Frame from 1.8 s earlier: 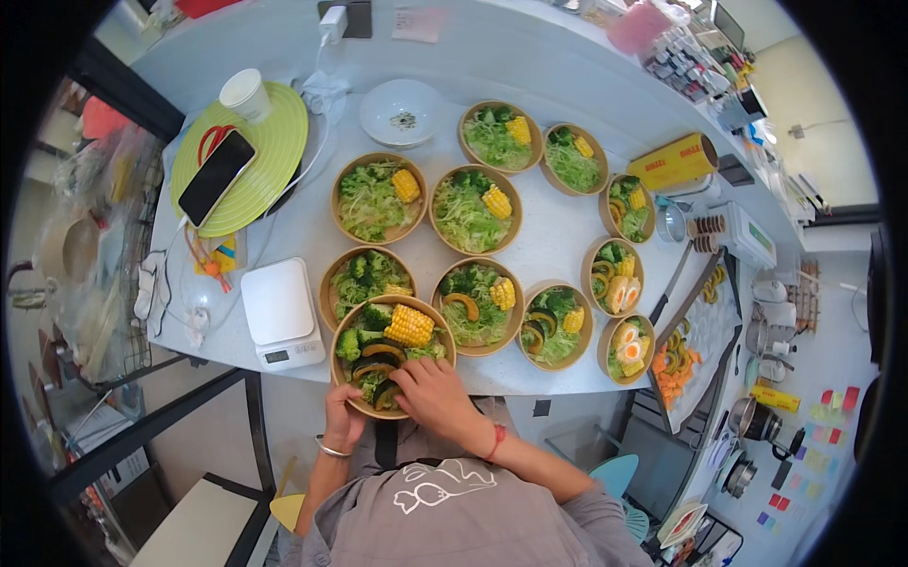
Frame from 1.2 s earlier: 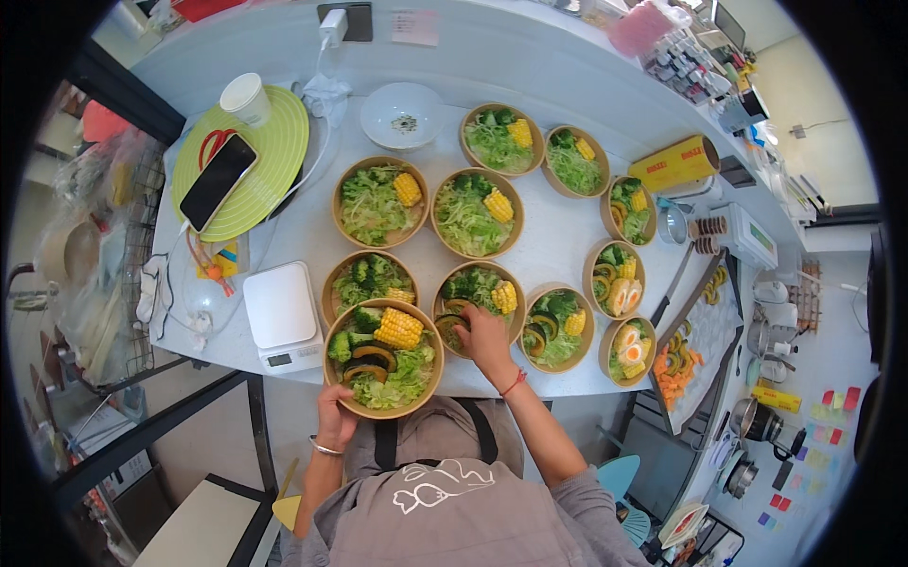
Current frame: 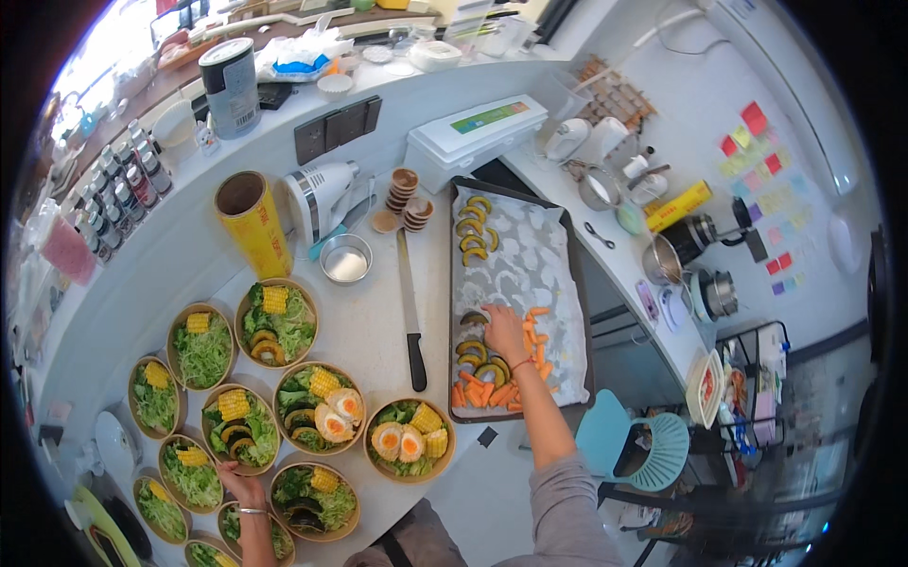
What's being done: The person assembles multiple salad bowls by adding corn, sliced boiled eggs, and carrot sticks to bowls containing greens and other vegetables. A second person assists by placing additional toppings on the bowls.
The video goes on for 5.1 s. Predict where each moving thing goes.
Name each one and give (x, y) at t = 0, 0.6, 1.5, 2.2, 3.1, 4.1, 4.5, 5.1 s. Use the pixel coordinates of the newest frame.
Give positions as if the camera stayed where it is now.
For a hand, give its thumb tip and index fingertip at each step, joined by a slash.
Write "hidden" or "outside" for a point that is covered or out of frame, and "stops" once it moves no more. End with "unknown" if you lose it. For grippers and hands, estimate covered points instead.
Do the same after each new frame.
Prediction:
dark roasted pumpkin slice: (475, 316) (528, 303) (277, 307) (208, 369) hidden (212, 370) stops
roasted pumpkin slice: (471, 347) (503, 344) (240, 369) (196, 363) hidden (201, 357) stops
roasted pumpkin slice: hidden hidden hidden hidden (463, 228) (176, 393) (158, 405) (158, 405)
roasted pumpkin slice: hidden hidden hidden hidden (493, 236) (188, 406) (173, 413) (173, 413)
left hand: (231, 462)/(230, 455) (493, 344)/(488, 345) (232, 375)/(228, 370) (186, 365)/(182, 358) (492, 246)/(489, 246) (177, 401)/(167, 394) (282, 395)/(278, 383) (476, 348)/(477, 344)
right hand: (491, 322)/(487, 308) (536, 306)/(531, 308) (288, 296)/(287, 286) (224, 364)/(220, 357) (480, 243)/(482, 244) (198, 396)/(202, 394) (430, 341)/(427, 331) (500, 337)/(508, 323)

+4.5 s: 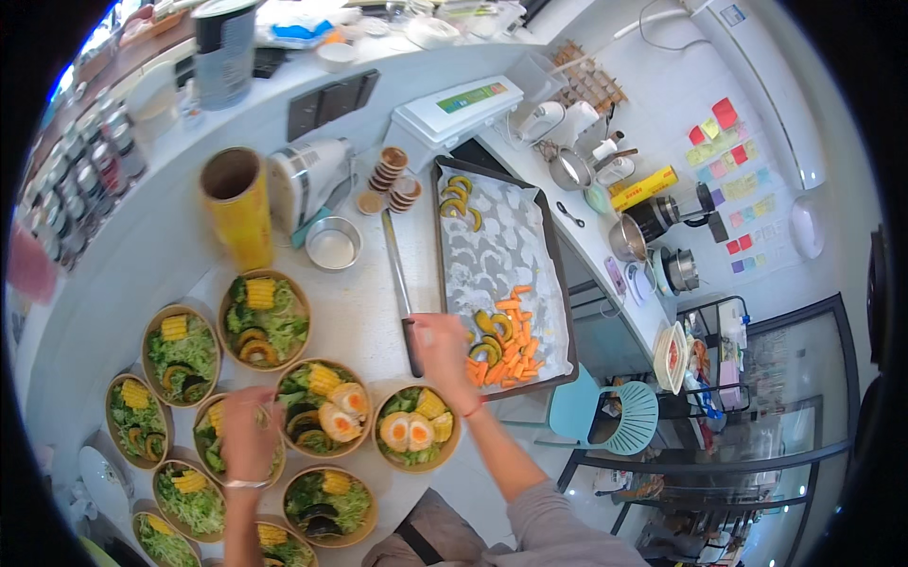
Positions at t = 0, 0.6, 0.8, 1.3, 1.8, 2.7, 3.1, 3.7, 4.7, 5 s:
dark roasted pumpkin slice: (482, 322) (478, 307) (513, 286) (517, 329) (251, 539) (177, 510) stops
roasted pumpkin slice: hidden (466, 332) (472, 331) (468, 366) outside (187, 514) (194, 504) (239, 469) stops
orange roasted pumpkin slice: (227, 449) (227, 449) (227, 449) (227, 449) (227, 449) (227, 449) (229, 436) (259, 440) (189, 521) (195, 525)
left hand: (275, 407)/(268, 395) (455, 330)/(455, 325) (462, 331)/(464, 326) (466, 379)/(450, 366) outside (198, 512)/(186, 505) (209, 501)/(194, 494) (251, 470)/(239, 463) (168, 528)/(159, 520) (187, 527)/(176, 518)
right hand: (419, 329)/(415, 318) (476, 316)/(484, 302) (511, 291)/(506, 287) (527, 324)/(511, 318) (264, 537)/(243, 516) (273, 470)/(259, 463) (242, 430)/(237, 420) (270, 441)/(270, 422) (194, 521)/(188, 512) (203, 513)/(204, 506)

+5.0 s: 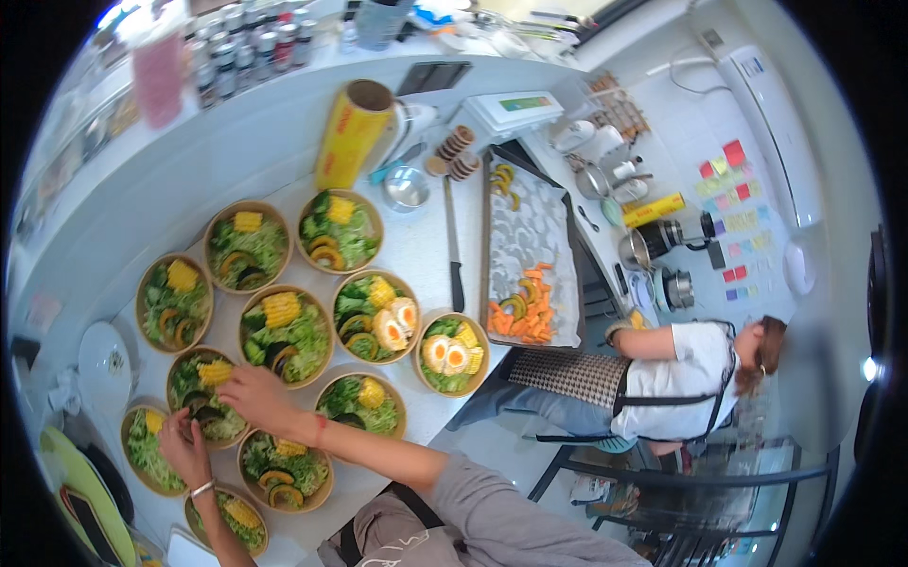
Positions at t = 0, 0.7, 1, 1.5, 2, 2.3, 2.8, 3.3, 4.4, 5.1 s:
roasted pumpkin slice: (499, 186) (526, 183) (509, 184) (460, 226) (147, 467) (146, 436) hidden hidden hidden (149, 455)
yellow roasted pumpkin slice: (514, 200) (519, 200) (531, 204) (541, 238) (165, 488) (151, 458) hidden hidden hidden (164, 461)
roasted pumpkin slice: hidden hidden hidden hidden hidden hidden hidden (506, 311) (505, 313) (385, 413)
left hand: (194, 425)/(184, 412) (501, 196)/(506, 190) (496, 188)/(495, 185) (460, 242)/(447, 229) (158, 468)/(144, 463) (155, 452)/(143, 441) (251, 396)/(248, 374) (468, 359)/(467, 350) (501, 302)/(502, 297) (404, 419)/(384, 401)
right hand: (228, 402)/(231, 395) (508, 208)/(517, 208) (522, 208)/(526, 212) (547, 238)/(531, 231) (191, 472)/(173, 460) (170, 467)/(160, 462) (466, 321)/(467, 317) (493, 302)/(496, 292) (517, 311)/(523, 302) (513, 307)/(515, 294)

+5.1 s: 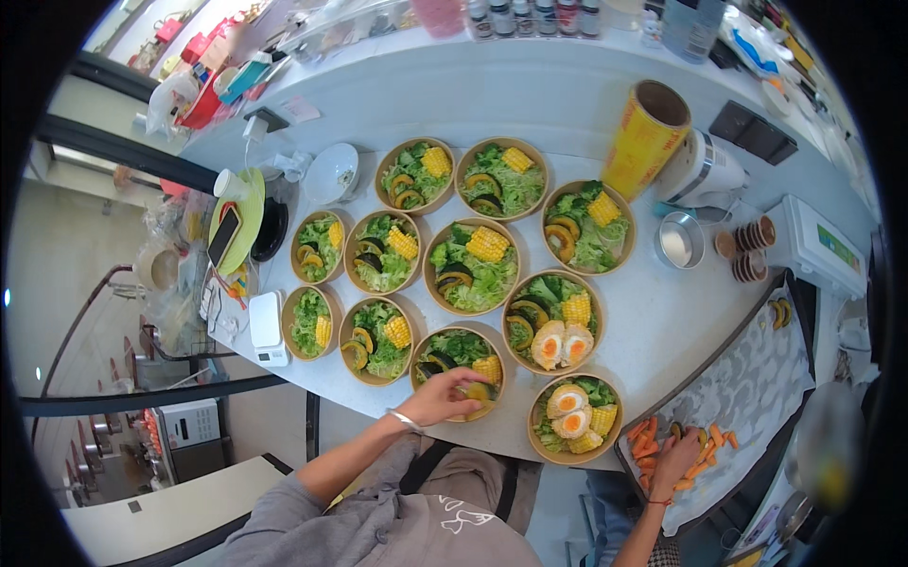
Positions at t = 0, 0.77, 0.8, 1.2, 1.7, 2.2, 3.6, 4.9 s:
roasted pumpkin slice: (477, 390) (308, 305) (307, 306) hidden hidden hidden (299, 313) (299, 313)
roasted pumpkin slice: hidden hidden hidden (678, 425) (676, 435) (532, 413) (307, 326) (295, 324)
dark-skinned roasted pumpkin slice: (701, 442) (709, 440) (709, 445) (696, 443) (686, 435) (686, 432) (291, 324) (291, 324)
left hand: (479, 408)/(486, 381) (300, 312)/(295, 301) (302, 308)/(297, 297) (561, 398)/(586, 397) (674, 422)/(685, 423) (527, 429)/(541, 404) (314, 351)/(311, 339) (287, 332)/(286, 320)
right hand: (677, 440)/(690, 430) (693, 442)/(706, 429) (694, 443)/(707, 431) (691, 471)/(700, 463) (690, 447)/(700, 451) (687, 437)/(699, 441) (227, 366)/(217, 343) (354, 393)/(347, 370)

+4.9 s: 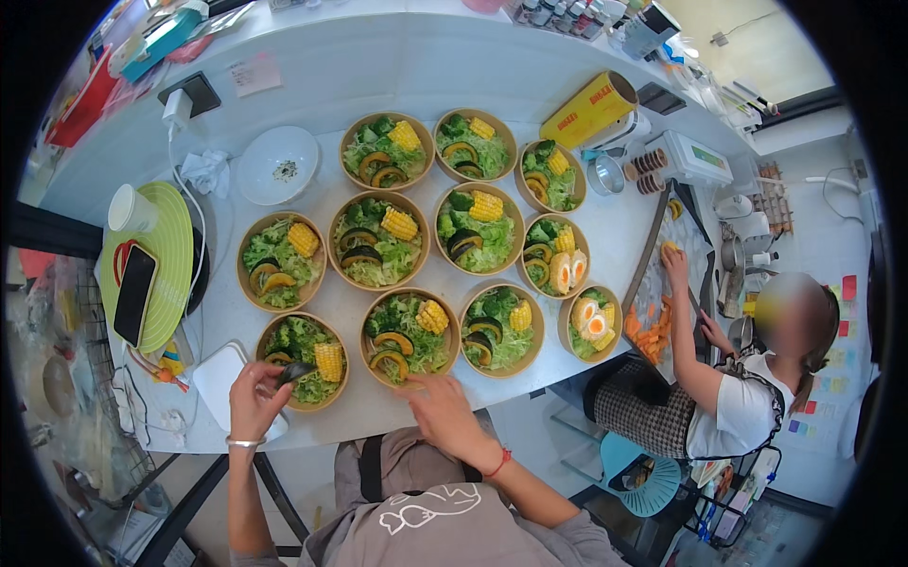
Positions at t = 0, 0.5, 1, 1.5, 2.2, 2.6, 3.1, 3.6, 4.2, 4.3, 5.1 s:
paper salad bowl with corn and dark pumpkin slices: (501, 329) (501, 329) (501, 329) (501, 329) (501, 329) (501, 329) (501, 329) (501, 329) (494, 332) (497, 341) (596, 234)
paper salad bowl with egg halves and corn: (592, 323) (592, 323) (592, 323) (592, 323) (592, 323) (592, 323) (592, 323) (592, 323) (562, 324) (562, 333) (550, 340)
roasted pumpkin slice: (295, 373) (475, 238) (466, 249) (467, 254) stops
left hand: (287, 389)/(278, 375) (465, 252)/(456, 243) (459, 258)/(457, 247) (455, 257)/(461, 241) (356, 363)/(351, 335) (339, 370)/(335, 339) (291, 385)/(297, 361) (419, 386)/(408, 368) (449, 361)/(443, 351) (448, 374)/(441, 359) (566, 248)/(559, 242)
right hand: (421, 408)/(401, 388) (522, 304)/(515, 285) (474, 266)/(476, 254) (476, 261)/(471, 251) (482, 354)/(484, 337) (509, 401)/(512, 372) (525, 390)/(540, 363) (566, 381)/(569, 366) (571, 355)/(572, 360) (569, 363)/(570, 369) (545, 377)/(547, 379)

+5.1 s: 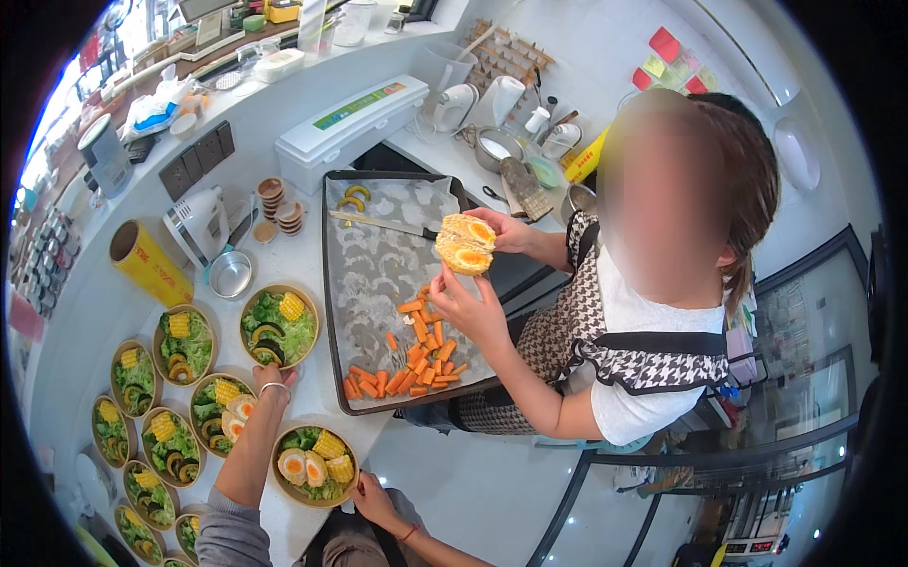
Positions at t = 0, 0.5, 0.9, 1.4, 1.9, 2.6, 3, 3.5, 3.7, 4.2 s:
paper salad bowl with egg halves and pumpkin: (223, 414) (223, 414) (228, 408) (238, 444) outside outside outside (226, 562) stops
paper salad bowl with egg halves and corn: (315, 464) (318, 472) (340, 470) (351, 464) (308, 520) (276, 532) stops
paper salad bowl with greens and corn: (193, 533) (193, 533) (193, 533) (193, 533) (193, 533) (210, 550) (269, 448) (287, 417) stops
left hand: (274, 361)/(269, 360) (230, 476)/(224, 476) (244, 451)/(241, 455) (260, 473)/(257, 466) outside outside outside outside outside outside
right hand: (352, 488)/(359, 484) (363, 491)/(370, 488) (388, 489)/(389, 484) (389, 481)/(390, 477) (340, 509)/(342, 502) (211, 520)/(219, 515) (307, 444)/(311, 447) (350, 422)/(348, 419) (359, 419)/(356, 413) (364, 264)/(361, 259)

